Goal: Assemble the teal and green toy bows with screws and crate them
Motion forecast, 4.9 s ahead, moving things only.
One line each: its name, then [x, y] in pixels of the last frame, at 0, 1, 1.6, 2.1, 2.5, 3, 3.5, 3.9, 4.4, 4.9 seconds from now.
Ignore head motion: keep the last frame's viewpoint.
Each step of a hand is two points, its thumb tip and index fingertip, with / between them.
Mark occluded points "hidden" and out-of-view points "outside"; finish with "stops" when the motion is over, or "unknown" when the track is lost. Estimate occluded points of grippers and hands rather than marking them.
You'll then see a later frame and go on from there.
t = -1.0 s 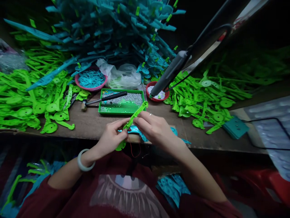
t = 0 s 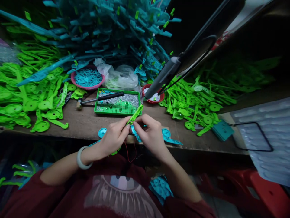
green plastic bow limb half: [131, 121] [131, 122] [133, 122] [121, 123] [118, 102] [79, 122] [99, 117] [101, 124] stops
teal plastic bow body: [136, 133] [136, 133] [136, 133] [136, 133] [130, 121] [136, 125] [144, 130] [145, 128] stops
left hand: [129, 126]/[135, 117] [127, 130]/[132, 121] [128, 132]/[133, 119] [125, 113]/[131, 119] [120, 100]/[123, 108] [78, 107]/[81, 106] [95, 105]/[95, 104] [97, 114]/[96, 116] [99, 131]/[100, 123] [104, 132]/[110, 132]
right hand: [135, 122]/[135, 127] [136, 127]/[129, 124] [134, 131]/[130, 127] [130, 121]/[131, 122] [129, 119]/[127, 121] [131, 139]/[128, 128] [117, 128]/[116, 122] [113, 137]/[116, 128] [111, 139]/[110, 136] [114, 138]/[110, 135]

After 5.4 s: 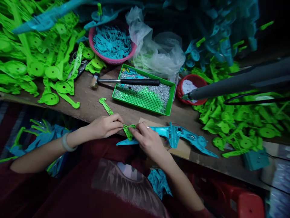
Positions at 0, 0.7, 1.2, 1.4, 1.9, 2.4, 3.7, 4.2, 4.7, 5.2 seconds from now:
green plastic bow limb half: [115, 117] [112, 113] [112, 115] [112, 114] [112, 112] [106, 105] [109, 105] [106, 104] [106, 114] [110, 109]
teal plastic bow body: [170, 133] [166, 137] [164, 140] [165, 142] [161, 142] [152, 135] [149, 135] [128, 143] [104, 153] [154, 136]
left hand: [119, 128]/[123, 129] [126, 130]/[120, 124] [122, 129]/[120, 127] [124, 132]/[120, 127] [124, 131]/[120, 123] [111, 120]/[111, 117] [110, 122]/[111, 115] [111, 125]/[110, 117] [111, 133]/[114, 126] [115, 128]/[116, 123]
right hand: [135, 132]/[130, 128] [132, 129]/[126, 126] [133, 129]/[127, 127] [131, 131]/[127, 127] [129, 127]/[124, 126] [121, 122]/[118, 123] [116, 131]/[112, 125] unknown

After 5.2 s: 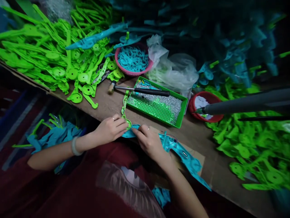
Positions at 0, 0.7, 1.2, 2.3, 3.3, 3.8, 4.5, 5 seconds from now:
green plastic bow limb half: [124, 112] [124, 111] [119, 108] [121, 104] stops
teal plastic bow body: [164, 142] [170, 143] [156, 140] [145, 131] [154, 136] [158, 138] [156, 136] [156, 136]
translucent plastic blade insert: hidden hidden hidden hidden hidden hidden [108, 100] [99, 101]
small hammer with black grip: [138, 90] [138, 90] [138, 90] [138, 90] [138, 90] [138, 90] [138, 90] [146, 76]
left hand: [127, 130]/[128, 126] [129, 131]/[127, 128] [126, 128]/[130, 125] [131, 126]/[141, 128] unknown
right hand: [137, 133]/[132, 129] [143, 132]/[137, 128] [147, 133]/[140, 126] [159, 138]/[154, 135] unknown

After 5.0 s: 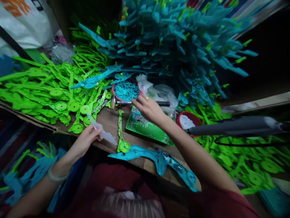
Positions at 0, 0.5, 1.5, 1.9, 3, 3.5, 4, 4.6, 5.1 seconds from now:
green plastic bow limb half: [121, 134] [121, 134] [126, 137] [127, 139] [125, 143] [125, 143] [125, 143] hidden hidden
translucent plastic blade insert: [101, 131] [114, 132] [120, 140] [120, 140] stops
small hammer with black grip: [140, 103] [140, 94] stops
green plastic bow limb cover: hidden hidden hidden hidden hidden hidden [62, 83] [125, 146] [123, 139]
left hand: [105, 128]/[103, 128] [118, 131]/[117, 129] [125, 135]/[119, 136] [126, 122]/[118, 125] [87, 70]/[85, 64] [81, 65]/[80, 58] [46, 81]/[58, 81] [124, 143]/[126, 144] [115, 152]/[117, 145]
right hand: [138, 104]/[132, 100] [128, 134]/[127, 122] [129, 170]/[124, 152] [129, 170]/[123, 153] unknown

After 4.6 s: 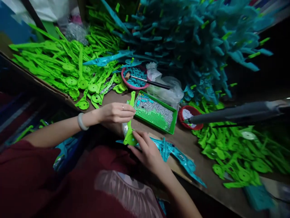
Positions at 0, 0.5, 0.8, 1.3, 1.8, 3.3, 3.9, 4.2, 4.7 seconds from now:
teal plastic bow body: [163, 148] [163, 148] [163, 148] [163, 148] [163, 148] [167, 143] [166, 141] [163, 146] [163, 146]
translucent plastic blade insert: [125, 128] [125, 128] [125, 128] [125, 128] [125, 128] [122, 118] [125, 118] [127, 114] [127, 114]
gray electric screwdriver: [233, 113] [233, 113] [233, 113] [233, 113] [233, 113] [233, 113] [233, 113] [233, 113] [232, 94]
left hand: [129, 118]/[131, 122] [118, 129]/[121, 122] [124, 143]/[125, 127] [124, 142]/[130, 133] [125, 140]/[130, 133] [130, 100]/[129, 100] [132, 117]/[128, 116] [132, 113]/[131, 109] [139, 128]/[147, 121]
right hand: [131, 145]/[131, 131] [132, 139]/[128, 128] [132, 140]/[128, 128] [132, 142]/[129, 132] [133, 136]/[133, 131] [126, 126]/[127, 127] [129, 124]/[130, 126] [193, 128]/[204, 125] [190, 105]/[195, 94]

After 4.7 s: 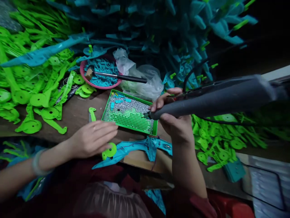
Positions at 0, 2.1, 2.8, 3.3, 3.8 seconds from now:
green plastic bow limb cover: [98, 131] [106, 133] [107, 136] [107, 135] [107, 138]
gray electric screwdriver: [213, 99] hidden [152, 106] [114, 152] [148, 129]
left hand: [109, 147]/[117, 136] [105, 154]/[114, 149] [107, 160]/[115, 153] [107, 163]/[113, 159] [106, 162]/[114, 156]

